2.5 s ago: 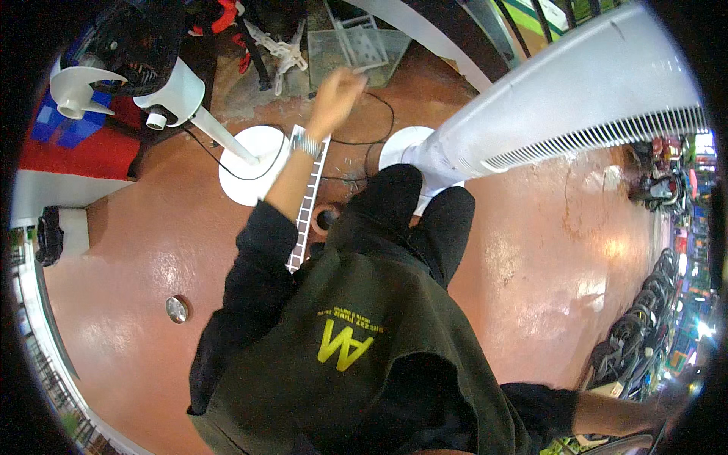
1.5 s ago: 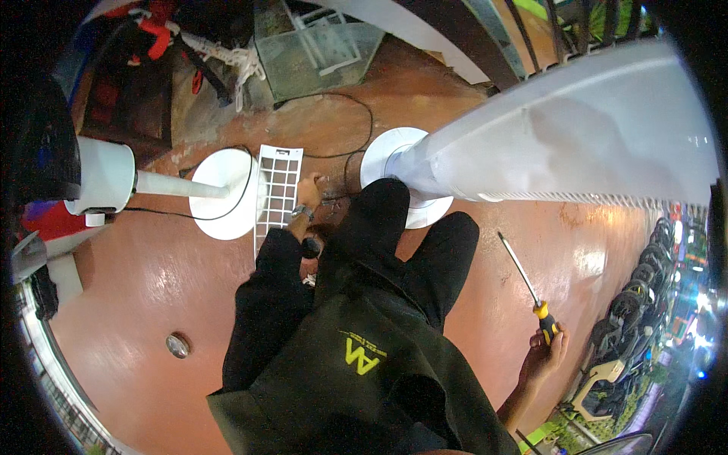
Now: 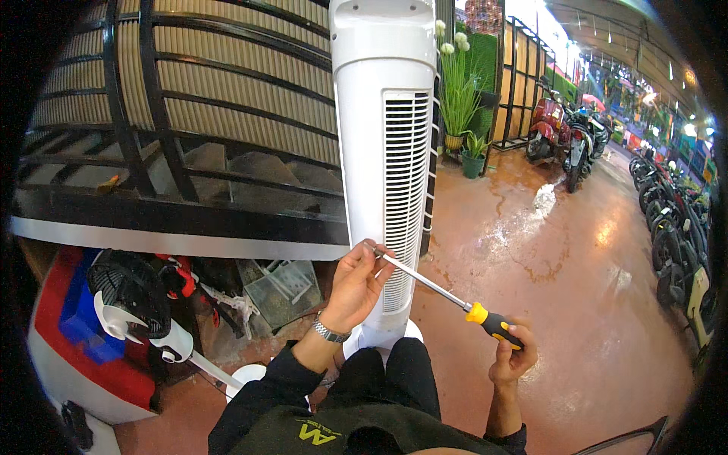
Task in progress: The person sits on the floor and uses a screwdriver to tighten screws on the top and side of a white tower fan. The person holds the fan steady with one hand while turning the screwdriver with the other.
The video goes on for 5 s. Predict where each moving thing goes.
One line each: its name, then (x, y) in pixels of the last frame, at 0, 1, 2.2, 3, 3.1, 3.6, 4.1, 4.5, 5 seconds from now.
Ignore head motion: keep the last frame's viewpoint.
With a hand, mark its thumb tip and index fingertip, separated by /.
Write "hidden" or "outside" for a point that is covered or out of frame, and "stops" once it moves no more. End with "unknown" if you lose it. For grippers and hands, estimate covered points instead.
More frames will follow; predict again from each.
yellow and black screwdriver: (475, 313) (526, 86) (454, 17) (454, 32) (452, 29) (455, 25) (450, 22) stops
small metal screw: (377, 251) (438, 41) hidden hidden hidden hidden hidden hidden hidden
left hand: (365, 247)/(376, 249) (450, 50)/(451, 43) outside outside outside outside outside outside outside
right hand: (501, 340)/(510, 326) (552, 126)/(562, 102) (461, 21)/outside (462, 26)/(464, 11) (459, 24)/(462, 10) (466, 15)/outside (466, 16)/outside (456, 13)/outside (464, 2)/outside

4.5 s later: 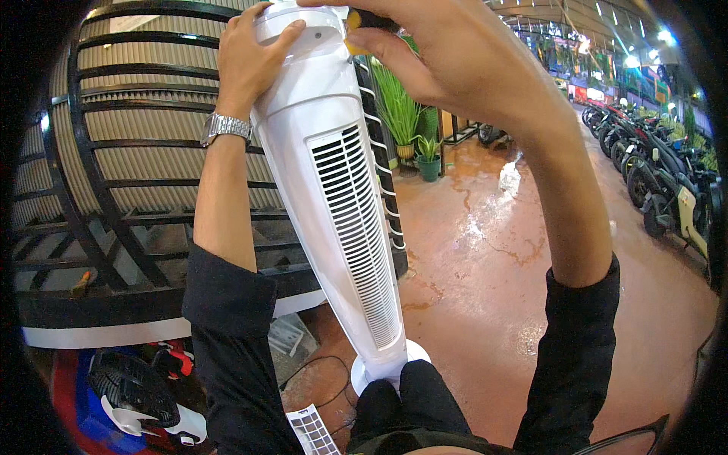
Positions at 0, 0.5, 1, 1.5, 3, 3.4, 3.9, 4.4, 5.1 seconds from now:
yellow and black screwdriver: (356, 28) (359, 35) (359, 43) (359, 48) (363, 46) (362, 49) (358, 50) (362, 45) (359, 51)
left hand: (294, 25)/(261, 4) (294, 24)/(260, 5) (300, 23)/(264, 6) (304, 24)/(268, 6) stops
right hand: (356, 30)/outside (363, 13)/outside (361, 25)/outside (377, 42)/outside (386, 38)/outside (382, 35)/outside (369, 25)/outside (380, 31)/outside (381, 48)/(375, 8)

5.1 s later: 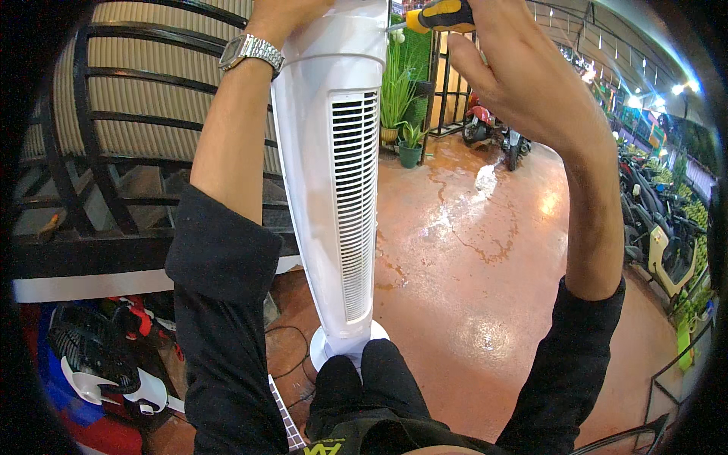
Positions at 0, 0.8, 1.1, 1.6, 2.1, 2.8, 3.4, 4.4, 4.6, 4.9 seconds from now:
right hand: (444, 23)/outside (430, 11)/outside (421, 2)/outside (436, 14)/outside outside (430, 8)/outside (440, 10)/outside (438, 5)/outside (448, 2)/outside (441, 13)/outside

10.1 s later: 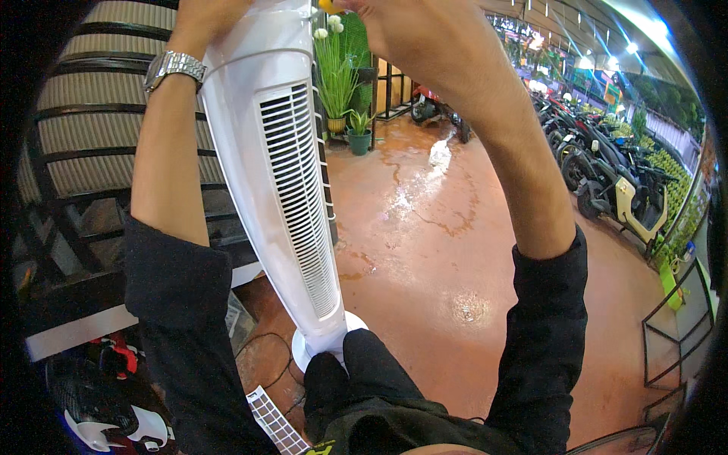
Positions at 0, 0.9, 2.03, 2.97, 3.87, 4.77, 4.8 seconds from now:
yellow and black screwdriver: (328, 5) (315, 8) (333, 12) hidden (443, 330) (353, 324) (354, 324)
left hand: outside outside outside (194, 282)/(167, 266) (293, 381)/(290, 380) (258, 358)/(259, 350) (258, 357)/(259, 348)

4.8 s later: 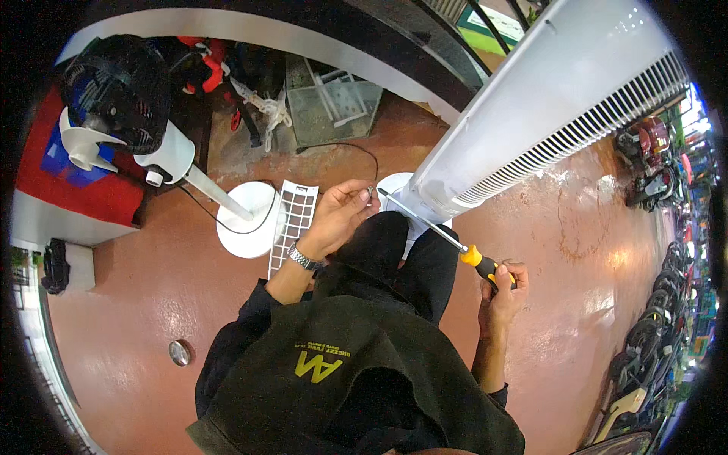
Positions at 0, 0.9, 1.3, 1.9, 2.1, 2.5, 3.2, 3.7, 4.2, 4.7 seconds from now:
yellow and black screwdriver: (471, 256) (488, 265) (492, 264) (543, 201) (556, 171) (560, 111) (562, 76) (563, 65) (577, 68) (588, 62)
small metal screw: (371, 191) (393, 191) (403, 181) (522, 59) (535, 44) (539, 20) (537, 17) hidden hidden hidden
left hand: (362, 192)/(371, 185) (388, 186)/(392, 183) (397, 176)/(404, 174) (507, 53)/(515, 52) (524, 42)/(528, 40) (537, 27)/(535, 24) (534, 21)/(529, 14) (520, 17)/(523, 6) (520, 8)/(531, 23) (522, 20)/(520, 31)
right hand: (500, 262)/(501, 268) (513, 278)/(517, 283) (509, 286)/(522, 288) (507, 267)/(522, 266) (517, 242)/(528, 232) (509, 188)/(524, 154) (502, 140)/(517, 99) (510, 116)/(524, 83) (535, 109)/(554, 84) (552, 107)/(563, 76)

